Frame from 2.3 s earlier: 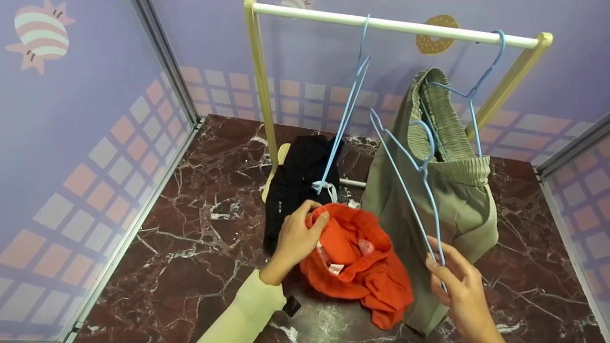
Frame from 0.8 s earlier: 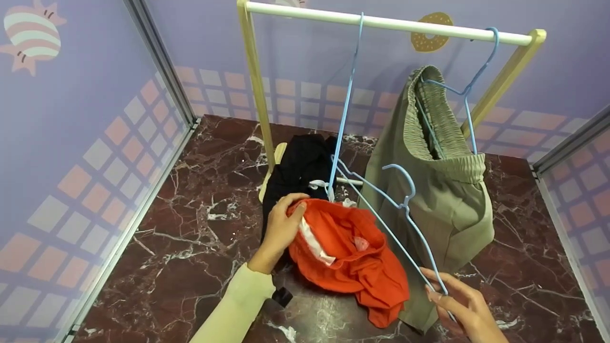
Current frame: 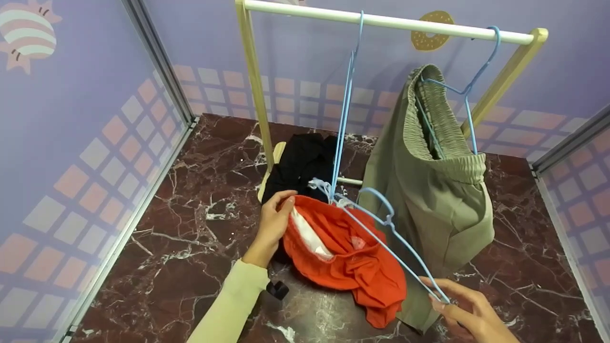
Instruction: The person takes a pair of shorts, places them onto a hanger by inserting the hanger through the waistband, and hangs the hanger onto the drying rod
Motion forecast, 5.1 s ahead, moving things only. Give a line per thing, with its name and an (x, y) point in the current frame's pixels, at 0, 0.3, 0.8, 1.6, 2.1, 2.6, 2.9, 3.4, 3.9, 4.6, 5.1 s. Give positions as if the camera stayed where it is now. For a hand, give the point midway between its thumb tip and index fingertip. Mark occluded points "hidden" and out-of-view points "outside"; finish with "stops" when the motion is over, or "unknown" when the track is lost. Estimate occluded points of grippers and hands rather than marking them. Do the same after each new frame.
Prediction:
orange shorts: (345, 255) (343, 255) (346, 258) (349, 261) (351, 262) (354, 263) stops
blue wire hanger: (385, 232) (373, 243) (363, 253) (359, 251) (355, 248) (352, 242) (350, 242) (350, 240) (348, 239) (345, 242) (348, 244)
left hand: (292, 191) (287, 189) (293, 190) (310, 198) (322, 205) (333, 212) (337, 216) (347, 221) (345, 225) (354, 240) (348, 236)
right hand: (424, 285) (420, 292) (415, 297) (409, 295) (404, 291) (401, 289) (399, 288) (397, 287) (396, 287) (394, 288) (402, 280)

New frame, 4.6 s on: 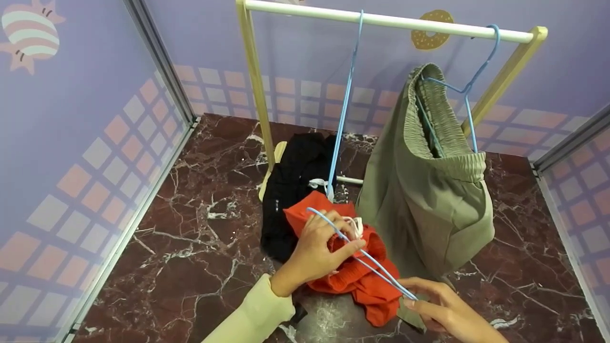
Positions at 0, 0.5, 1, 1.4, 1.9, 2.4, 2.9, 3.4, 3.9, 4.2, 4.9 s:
orange shorts: (353, 265) (353, 265) (352, 264) (352, 265) (354, 266) (356, 266) (363, 268) (374, 272) stops
blue wire hanger: (346, 240) (349, 243) (349, 241) (347, 241) (346, 244) (341, 241) (336, 234) (333, 231) stops
left hand: (354, 238) (348, 235) (339, 231) (337, 228) (335, 230) (325, 224) (316, 218) (314, 217) (316, 214) (318, 213) (325, 215)
right hand: (394, 286) (403, 278) (394, 270) (388, 265) (377, 265) (381, 266) (400, 265) (425, 256) (436, 255) (443, 255) (454, 250)

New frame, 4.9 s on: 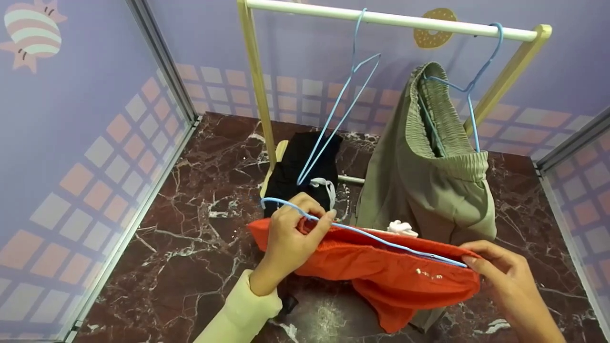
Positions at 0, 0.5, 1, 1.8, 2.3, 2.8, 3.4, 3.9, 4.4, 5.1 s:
orange shorts: (376, 270) (373, 269) (369, 267) (356, 267) (351, 268) (351, 269) (348, 270) (347, 271) (352, 270) (357, 267)
blue wire hanger: (335, 227) (333, 229) (336, 233) (339, 235) (334, 230) (334, 231) (334, 233) (332, 234) (342, 234) (365, 232)
left hand: (326, 214) (334, 218) (334, 229) (342, 229) (335, 222) (335, 221) (338, 225) (338, 229) (335, 232) (325, 224)
right hand: (456, 249) (457, 252) (444, 250) (410, 244) (406, 257) (400, 265) (391, 267) (394, 266) (407, 264) (424, 266)

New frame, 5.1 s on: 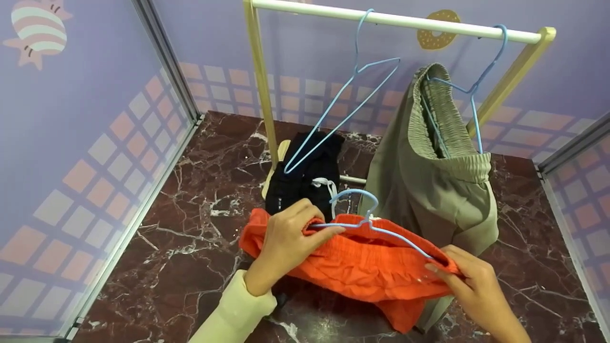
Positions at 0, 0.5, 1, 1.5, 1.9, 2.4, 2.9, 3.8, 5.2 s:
orange shorts: (358, 267) (359, 265) (362, 264) (359, 264) (355, 267) (354, 271) (358, 274) (374, 273) (404, 253)
blue wire hanger: (367, 232) (372, 231) (378, 230) (373, 230) (373, 234) (377, 238) (381, 241) (404, 237) (447, 211)
left hand: (327, 224) (319, 219) (317, 219) (316, 218) (316, 221) (322, 224) (327, 225) (330, 217) (328, 190)
right hand: (426, 266) (430, 265) (436, 264) (429, 271) (424, 279) (427, 287) (432, 290) (458, 295) (474, 288)

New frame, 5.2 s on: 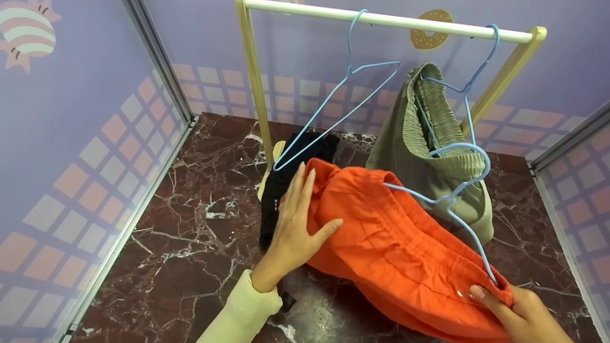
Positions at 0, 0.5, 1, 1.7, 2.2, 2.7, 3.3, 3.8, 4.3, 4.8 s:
orange shorts: (400, 252) (405, 228) (408, 217) (400, 199) (396, 190) (391, 185) (386, 171) (380, 163) (378, 153) (370, 145)
blue wire hanger: (442, 210) (467, 185) (467, 167) (459, 151) (452, 142) (444, 136) (433, 124) (424, 114) (419, 101) (411, 92)
left hand: (324, 191) (344, 201) unknown
right hand: (470, 286) (471, 273) (466, 262) (447, 241) (436, 231) (427, 219) (416, 204) (408, 192) (404, 179) (398, 165)

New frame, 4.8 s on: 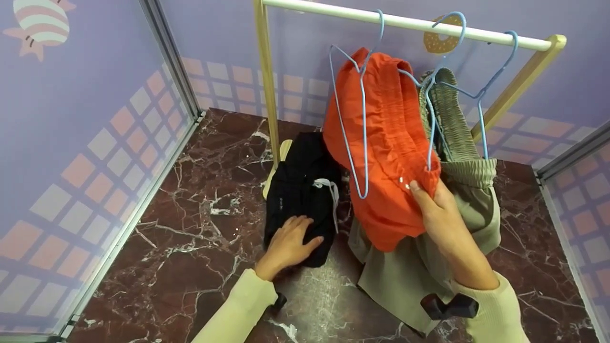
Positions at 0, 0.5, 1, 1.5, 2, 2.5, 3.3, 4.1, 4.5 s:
blue wire hanger: (424, 95) (416, 89) (409, 92) stops
khaki shorts on a blue hanger: (459, 195) (459, 195) (459, 195) (459, 195) (459, 195) (459, 195) (446, 202) (458, 203) (453, 204)
right hand: (409, 168) (400, 160) (396, 168) (416, 171) (472, 170) (482, 172) (487, 171) (500, 175) (501, 180)

